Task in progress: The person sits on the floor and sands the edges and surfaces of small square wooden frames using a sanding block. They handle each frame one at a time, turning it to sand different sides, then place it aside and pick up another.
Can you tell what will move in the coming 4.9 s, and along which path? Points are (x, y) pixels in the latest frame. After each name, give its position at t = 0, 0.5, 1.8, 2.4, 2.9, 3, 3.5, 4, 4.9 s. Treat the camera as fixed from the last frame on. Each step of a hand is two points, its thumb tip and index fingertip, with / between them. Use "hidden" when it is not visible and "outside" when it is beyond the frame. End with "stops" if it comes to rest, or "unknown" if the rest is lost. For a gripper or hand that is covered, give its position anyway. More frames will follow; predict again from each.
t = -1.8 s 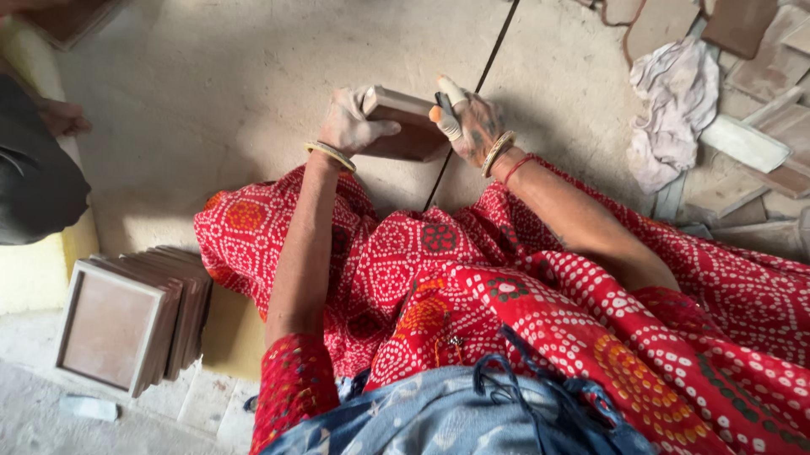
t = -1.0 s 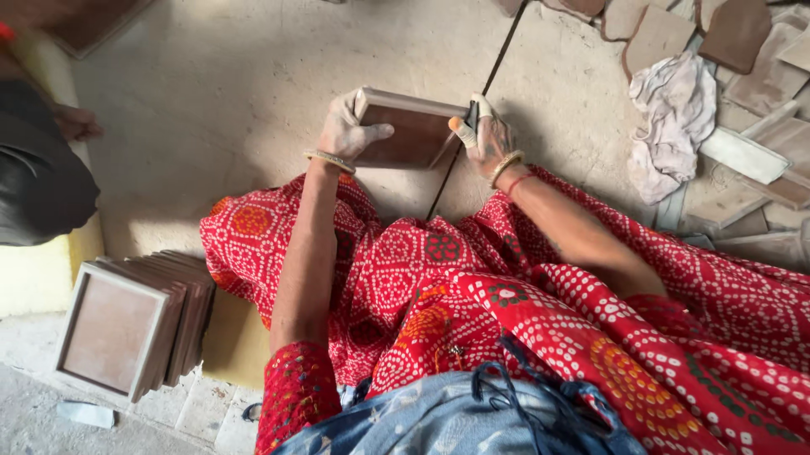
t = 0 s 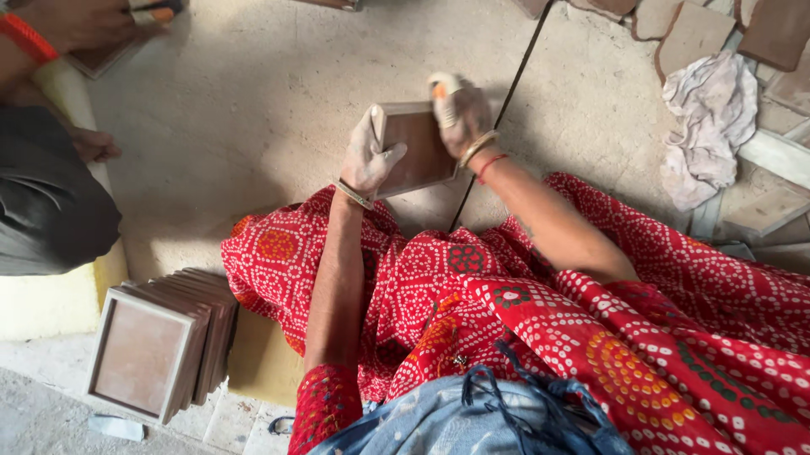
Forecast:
rectangular wooden frame with brown panel: (415, 148) (422, 147) (415, 150) (437, 133) (447, 133) (442, 131) (436, 132) (435, 130) (449, 119)
dark gray folded sandpaper block: (443, 101) hidden hidden (454, 97) (501, 91) (462, 99) (485, 88) (488, 81) (464, 98)
left hand: (404, 149)/(395, 113) (402, 141)/(396, 109) (398, 154)/(387, 126) (419, 126)/(417, 104) (442, 129)/(438, 97) (425, 132)/(419, 93) (431, 123)/(426, 90) (429, 128)/(424, 95) (432, 139)/(432, 106)
right hand: (430, 93)/(427, 84) (365, 118)/(370, 95) (471, 55)/(456, 56) (367, 114)/(383, 62) (432, 58)/(442, 76) (375, 99)/(394, 71) (418, 68)/(424, 54) (424, 49)/(431, 46) (484, 21)/(468, 32)

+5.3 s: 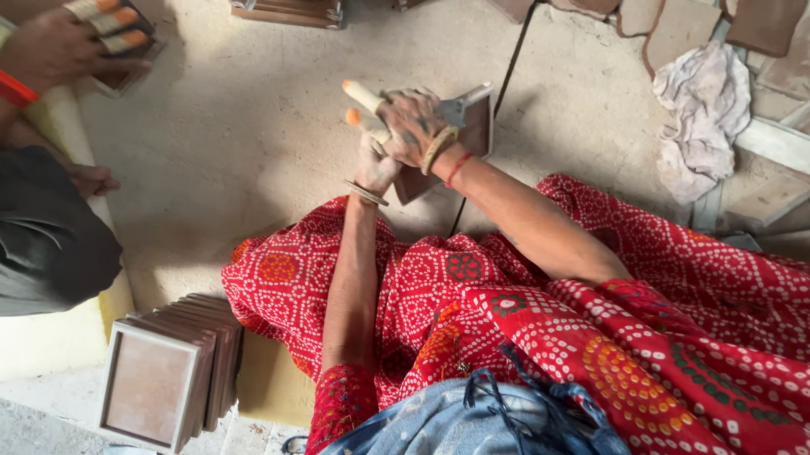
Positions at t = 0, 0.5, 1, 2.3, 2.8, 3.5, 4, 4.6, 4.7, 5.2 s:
rectangular wooden frame with brown panel: (440, 143) (451, 137) (450, 142) (443, 146) (443, 147) (460, 139) (478, 143) (478, 142) (479, 142) (472, 139)
dark gray folded sandpaper block: (445, 114) (461, 119) hidden hidden hidden hidden (494, 132) (455, 142) (461, 141) hidden
left hand: (411, 146)/(403, 128) (430, 150)/(432, 132) (431, 153)/(429, 127) (422, 159)/(425, 126) (422, 161)/(423, 136) (437, 154)/(443, 122) (437, 165)/(441, 141) (440, 142)/(423, 139) (443, 144)/(442, 130) (435, 157)/(446, 135)
right hand: (384, 132)/(388, 103) (390, 131)/(397, 109) (479, 96)/(481, 82) (467, 81)/(476, 77) (464, 99)/(474, 89) (490, 77)/(492, 68) (422, 153)/(415, 101) (379, 161)/(373, 118) (374, 163)/(381, 130) (549, 89)/(553, 79)

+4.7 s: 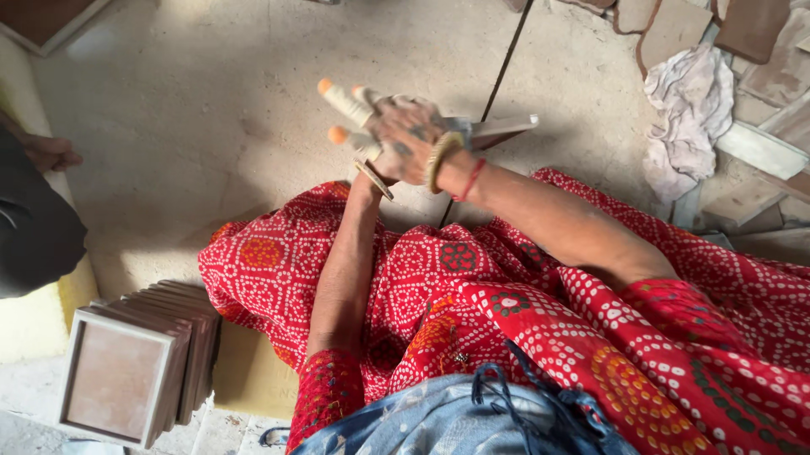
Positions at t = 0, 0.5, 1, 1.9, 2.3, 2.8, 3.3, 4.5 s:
rectangular wooden frame with brown panel: (471, 133) (464, 129) (435, 129) (442, 127) (430, 125) (437, 130) (430, 141) (428, 138)
left hand: (435, 133)/(433, 118) (425, 146)/(437, 123) (425, 135)/(434, 113) (441, 124)/(433, 111) (418, 99)/(412, 116) (425, 136)/(432, 124) (429, 121)/(422, 124) (422, 133)/(418, 132)
right hand: (363, 149)/(371, 114) (541, 83)/(545, 73) (430, 102)/(444, 83) (433, 66)/(445, 46) (413, 83)/(403, 34) (440, 135)/(431, 94) (422, 137)/(408, 117) (435, 141)/(409, 123)

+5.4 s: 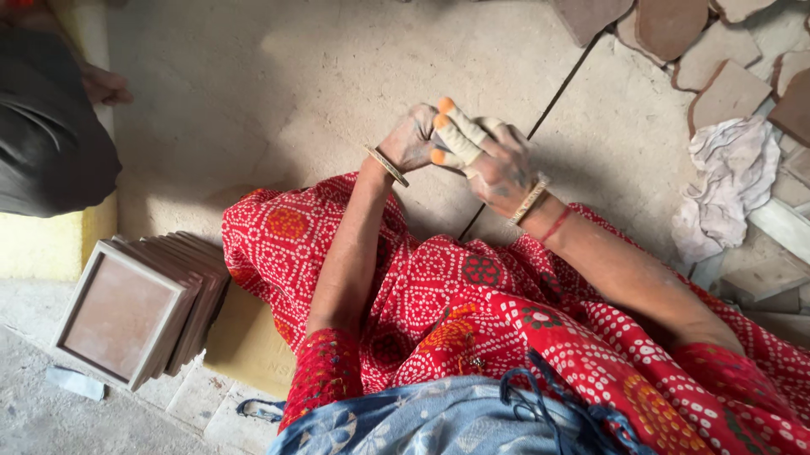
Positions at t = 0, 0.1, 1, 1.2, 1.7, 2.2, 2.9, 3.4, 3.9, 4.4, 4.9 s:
rectangular wooden frame with brown panel: (461, 149) (459, 146) (474, 123) (469, 128) (454, 117) (471, 138) (476, 135) (478, 128) (480, 123) (467, 120) (444, 130)
dark gray folded sandpaper block: hidden hidden hidden hidden (531, 106) (500, 93) (510, 76) (518, 107) (547, 108) (489, 90) (451, 117)
left hand: (459, 152)/(456, 146) (451, 144)/(450, 140) (432, 114)/(439, 115) (436, 129)/(438, 124) (411, 138)/(424, 122) (447, 165)/(464, 143) (441, 165)/(458, 139) (440, 156)/(454, 138) (433, 148)/(443, 139) (443, 132)/(460, 107) (418, 128)/(433, 117)
right hand: (463, 152)/(456, 135) (473, 157)/(465, 136) (445, 133)/(438, 115) (436, 134)/(424, 114) (539, 124)/(530, 108) (515, 129)/(513, 119) (518, 118)/(518, 103) (512, 134)/(508, 117) (537, 107)/(535, 92) (500, 127)/(507, 95) (474, 152)/(473, 117)

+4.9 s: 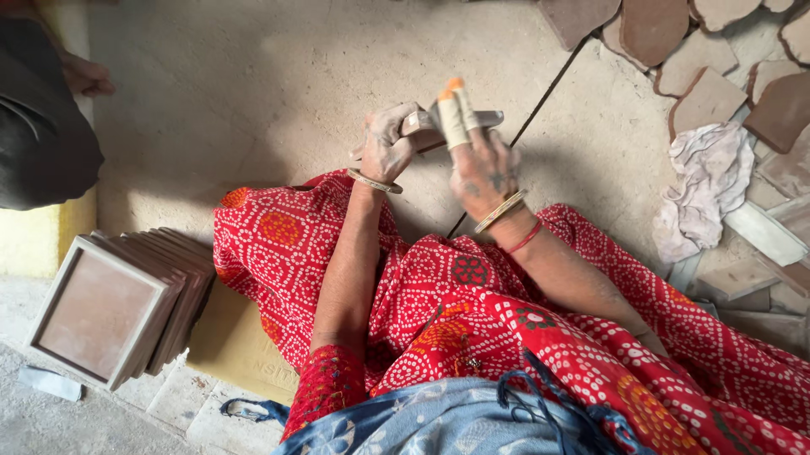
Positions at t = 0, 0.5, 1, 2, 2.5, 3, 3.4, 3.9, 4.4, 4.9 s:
rectangular wooden frame with brown panel: (433, 129) (430, 137) (429, 128) (440, 147) (413, 90) (449, 123) (447, 138) (441, 153) (444, 144) (460, 164)
dark gray folded sandpaper block: (440, 116) (433, 112) (429, 108) (421, 125) (549, 112) (468, 118) (487, 133) (475, 148) (485, 138) (447, 127)
left hand: (408, 126)/(422, 116) (420, 128)/(430, 128) (406, 120)/(411, 118) (432, 121)/(442, 120) (394, 120)/(395, 104) (437, 132)/(442, 87) (427, 79)/(447, 94) (439, 106)/(447, 95) (420, 82)/(435, 101) (455, 125)/(455, 99)
right hand: (462, 151)/(462, 117) (457, 154)/(457, 115) (465, 146)/(463, 120) (433, 163)/(426, 140) (540, 117)/(544, 98) (468, 131)/(473, 98) (474, 143)/(480, 107) (455, 160)/(464, 125) (461, 148)/(474, 109) (438, 158)/(449, 113)

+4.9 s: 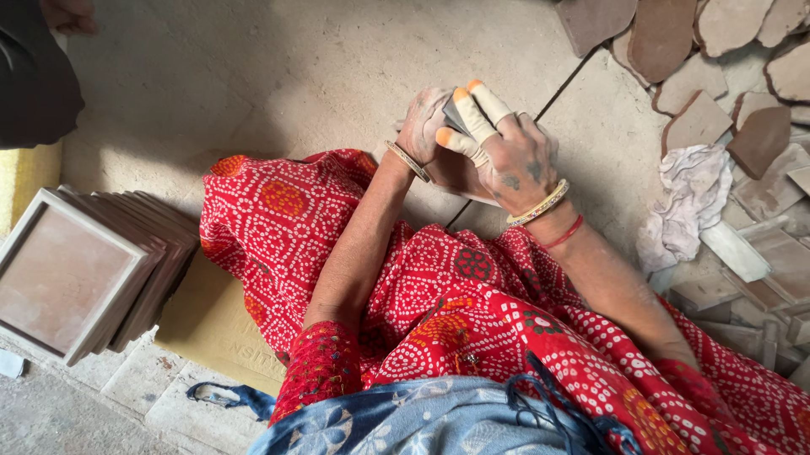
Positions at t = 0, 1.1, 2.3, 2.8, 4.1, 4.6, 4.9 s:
rectangular wooden frame with brown panel: (461, 158) (481, 149) (454, 118) (438, 105) (442, 114) (444, 117) (449, 116)
dark gray folded sandpaper block: (461, 116) (526, 107) (497, 115) (547, 126) (494, 92) (494, 65) (499, 87)
left hand: (460, 118)/(462, 92) (464, 121)/(461, 103) (451, 110)/(435, 104) (419, 72)/(412, 78) (414, 81)/(384, 57) (414, 87)/(382, 65) (414, 84)/(406, 66)
right hand: (448, 147)/(465, 102) (513, 125)/(528, 91) (502, 133)/(508, 107) (548, 135)/(547, 117) (499, 111)/(516, 97) (498, 76)/(518, 59) (497, 90)/(517, 69)

